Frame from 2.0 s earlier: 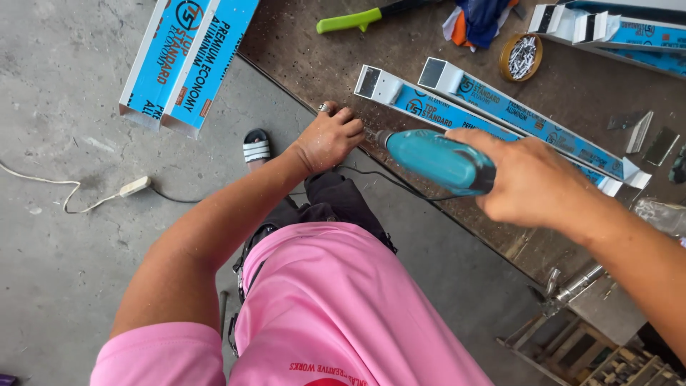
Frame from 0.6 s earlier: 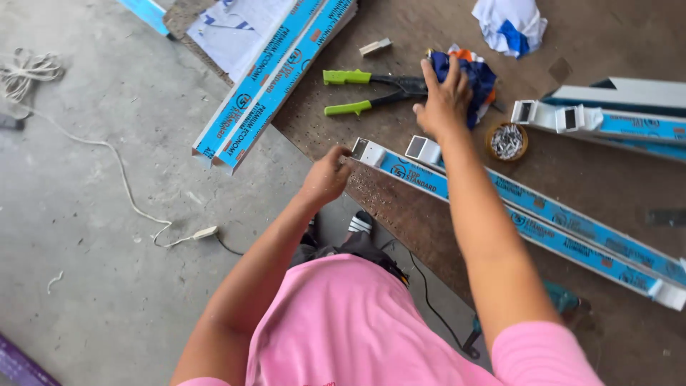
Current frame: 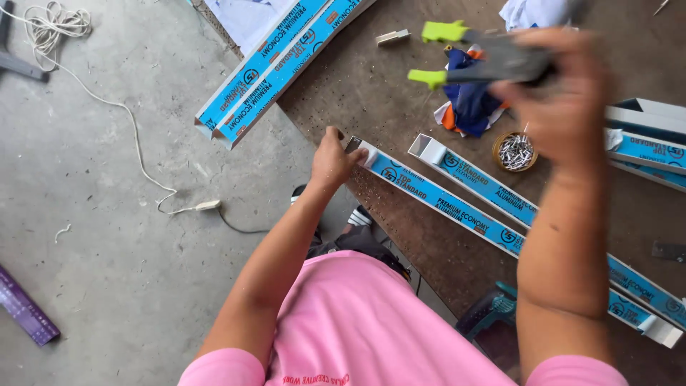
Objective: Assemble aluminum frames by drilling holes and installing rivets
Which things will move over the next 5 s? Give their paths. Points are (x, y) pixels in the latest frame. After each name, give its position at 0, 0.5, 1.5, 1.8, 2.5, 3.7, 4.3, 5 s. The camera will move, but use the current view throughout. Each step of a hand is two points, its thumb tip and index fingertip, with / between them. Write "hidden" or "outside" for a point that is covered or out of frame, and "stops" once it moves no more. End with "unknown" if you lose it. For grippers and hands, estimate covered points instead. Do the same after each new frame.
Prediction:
green-handled rivet gun: (488, 59) (465, 178) (429, 175) (412, 193) (405, 188) (409, 183) stops
short aluminum tube with blue film: (495, 233) (508, 237) (501, 234) (496, 232) (486, 222) (496, 224) (488, 221) (476, 226)
left hand: (364, 148)/(340, 139) (342, 159)/(344, 141) (364, 158)/(356, 151) (363, 155)/(362, 144) (368, 154)/(368, 148) (373, 158)/(366, 143) stops
right hand: (499, 85)/(528, 41) (454, 198)/(448, 166) (426, 193)/(412, 155) (399, 199)/(398, 190) (387, 186)/(399, 189) (391, 182)/(413, 183) (393, 189)/(422, 182) (396, 190)/(421, 181)

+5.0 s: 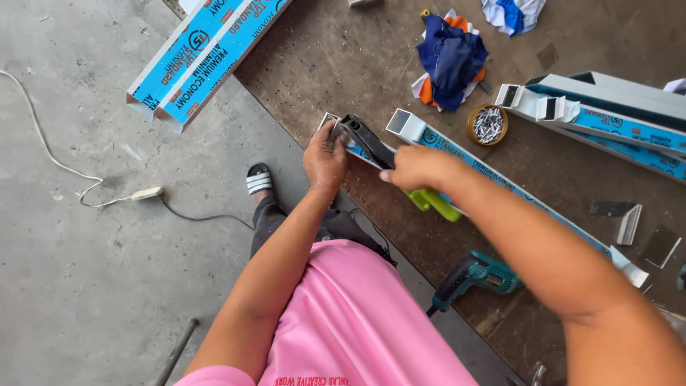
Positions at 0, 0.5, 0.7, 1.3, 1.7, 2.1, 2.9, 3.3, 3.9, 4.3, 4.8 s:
teal electric drill: (485, 274) (485, 274) (485, 274) (485, 274) (485, 274) (485, 274) (485, 274) (483, 272) (516, 264) (405, 172) (398, 162)
green-handled rivet gun: (391, 163) (424, 212) (453, 303) (435, 313) (383, 255) (332, 230) (438, 216) (321, 77) stops
short aluminum tube with blue film: (445, 200) (470, 207) (472, 210) (472, 210) (472, 210) (472, 210) (472, 210) (472, 210) (455, 204) (457, 197) (456, 198)
left hand: (342, 137)/(335, 121) (349, 136)/(341, 116) (437, 135)/(449, 130) (512, 134)/(509, 136) (479, 223)/(482, 217) (390, 185)/(391, 183) (419, 253)/(457, 175) (330, 93)/(356, 58) (353, 154)/(321, 142) (349, 154)/(328, 141) (350, 153)/(331, 139)
right hand: (376, 175)/(398, 162) (407, 220)/(416, 223) (447, 320)/(467, 336) (447, 315)/(437, 329) (397, 264)/(382, 267) (345, 239)/(337, 242) (490, 240)/(442, 188) (459, 252)/(521, 286) (486, 300)/(493, 271) (416, 211)/(415, 152) (405, 193)/(404, 140)

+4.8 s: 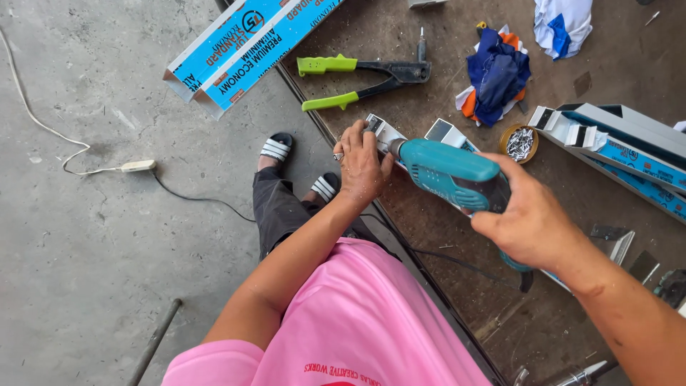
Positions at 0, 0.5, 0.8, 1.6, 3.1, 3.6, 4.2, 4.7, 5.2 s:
teal electric drill: (456, 177) (439, 173) (429, 172) (546, 323) (512, 299) stops
green-handled rivet gun: (370, 79) (370, 79) (370, 79) (365, 68) (386, 200) (383, 200) (392, 203) (399, 204) (394, 196)
short aluminum tube with blue film: (477, 209) (477, 208) (480, 212) (501, 219) (491, 214) stops
left hand: (391, 156)/(373, 140) (385, 158)/(373, 144) (383, 158)/(373, 148) (379, 95)/(382, 51) (382, 152)/(373, 132) (383, 152)/(374, 132) (378, 155)/(373, 132) stops
right hand: (478, 214)/(475, 158) (479, 214)/(451, 151) (464, 218)/(440, 150) (515, 324)/(570, 332) (368, 200)/(371, 204) (370, 195)/(371, 201) (377, 199)/(386, 206) (377, 199)/(397, 210) (375, 200)/(390, 215)

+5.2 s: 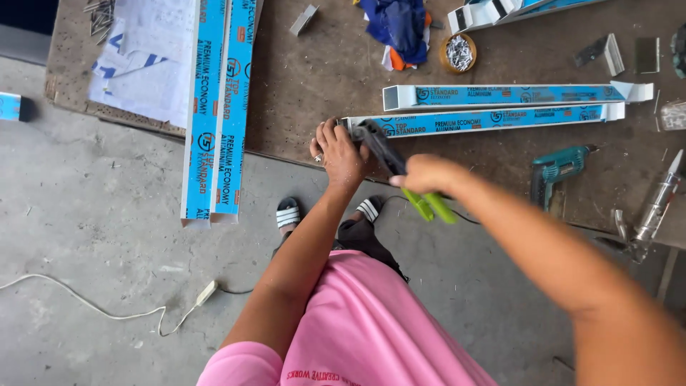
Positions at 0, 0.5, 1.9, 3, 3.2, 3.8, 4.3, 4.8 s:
green-handled rivet gun: (399, 169) (392, 169) (548, 268) (553, 170) (552, 167) (538, 117) (542, 88) (534, 100)
short aluminum tube with blue film: (485, 120) (481, 119) (510, 121) (510, 121) (510, 121) (503, 115) (510, 107) (510, 107)
navy and orange rag: (398, 28) (398, 28) (398, 28) (398, 28) (398, 28) (398, 28) (425, 7) (495, 166)
left hand: (361, 152)/(345, 139) (364, 148)/(346, 137) (447, 44)/(447, 43) (635, 106)/(640, 108) (640, 103)/(640, 107) (468, 127)/(476, 86) (422, 40)/(420, 26) (367, 228)/(368, 212)
right hand: (388, 184)/(408, 184) (377, 182)/(389, 178) (558, 280)/(563, 298) (583, 155)/(552, 162) (575, 159)/(556, 162) (532, 94)/(542, 100) (521, 81)/(554, 56) (472, 170)/(499, 161)

